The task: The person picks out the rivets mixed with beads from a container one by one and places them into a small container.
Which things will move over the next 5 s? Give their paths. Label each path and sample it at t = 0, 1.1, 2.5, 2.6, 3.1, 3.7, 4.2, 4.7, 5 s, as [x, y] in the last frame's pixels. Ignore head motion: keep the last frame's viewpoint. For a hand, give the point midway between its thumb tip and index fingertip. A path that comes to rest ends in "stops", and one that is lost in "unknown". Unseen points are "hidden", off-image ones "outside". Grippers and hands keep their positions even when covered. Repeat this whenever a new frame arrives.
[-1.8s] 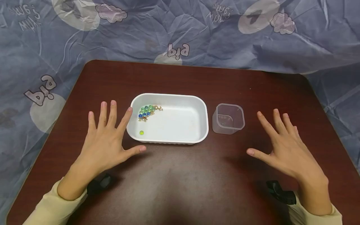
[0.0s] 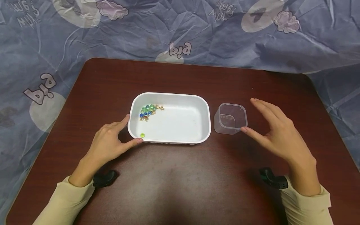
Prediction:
right hand: [252, 115] [236, 107] [217, 99] [216, 99] [205, 96] [199, 95] [192, 90] [184, 86] [179, 85]

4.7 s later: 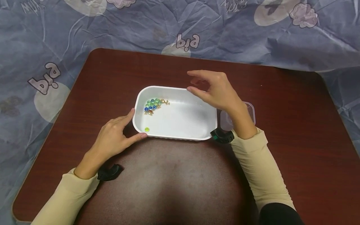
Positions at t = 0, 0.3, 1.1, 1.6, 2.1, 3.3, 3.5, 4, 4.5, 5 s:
right hand: [193, 81] [187, 80] [174, 80] [163, 80] [152, 83] [157, 110] [157, 112] stops

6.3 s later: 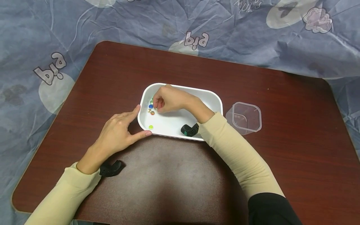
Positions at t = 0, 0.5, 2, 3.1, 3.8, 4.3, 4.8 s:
small gold rivet: [156, 109] [156, 107] [184, 98] [216, 93] [237, 90] [249, 92] [257, 94]
right hand: [162, 109] [161, 106] [190, 100] [221, 95] [242, 92] [253, 94] [262, 96]

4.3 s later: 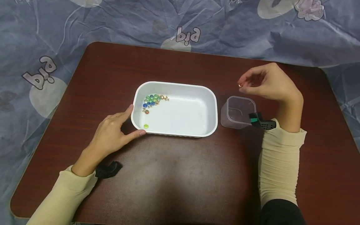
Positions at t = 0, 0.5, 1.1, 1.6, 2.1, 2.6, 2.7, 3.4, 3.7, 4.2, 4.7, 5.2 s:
small gold rivet: [240, 86] [249, 87] [234, 109] stops
right hand: [245, 88] [254, 90] [256, 90] [255, 90] [248, 89] [236, 88] [235, 88] [222, 88] [215, 89] [205, 90] [195, 91] [183, 89]

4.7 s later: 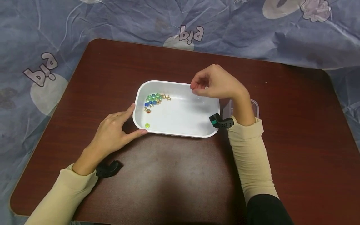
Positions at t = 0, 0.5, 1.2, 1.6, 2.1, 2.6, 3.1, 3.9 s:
right hand: [198, 91] [186, 89] [162, 83] [155, 89] [152, 102] [151, 105] [151, 109] [152, 110]

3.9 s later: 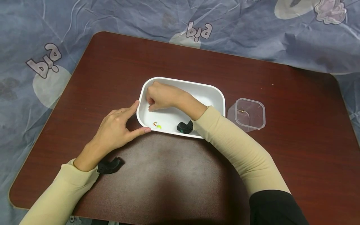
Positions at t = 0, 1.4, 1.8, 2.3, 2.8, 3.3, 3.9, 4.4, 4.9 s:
small gold rivet: hidden [151, 103] [153, 103] [155, 97] [159, 92] [178, 85] [200, 83] [217, 80] [231, 79]
right hand: [157, 107] [157, 102] [159, 102] [161, 96] [164, 92] [184, 86] [206, 84] [223, 82] [238, 82]

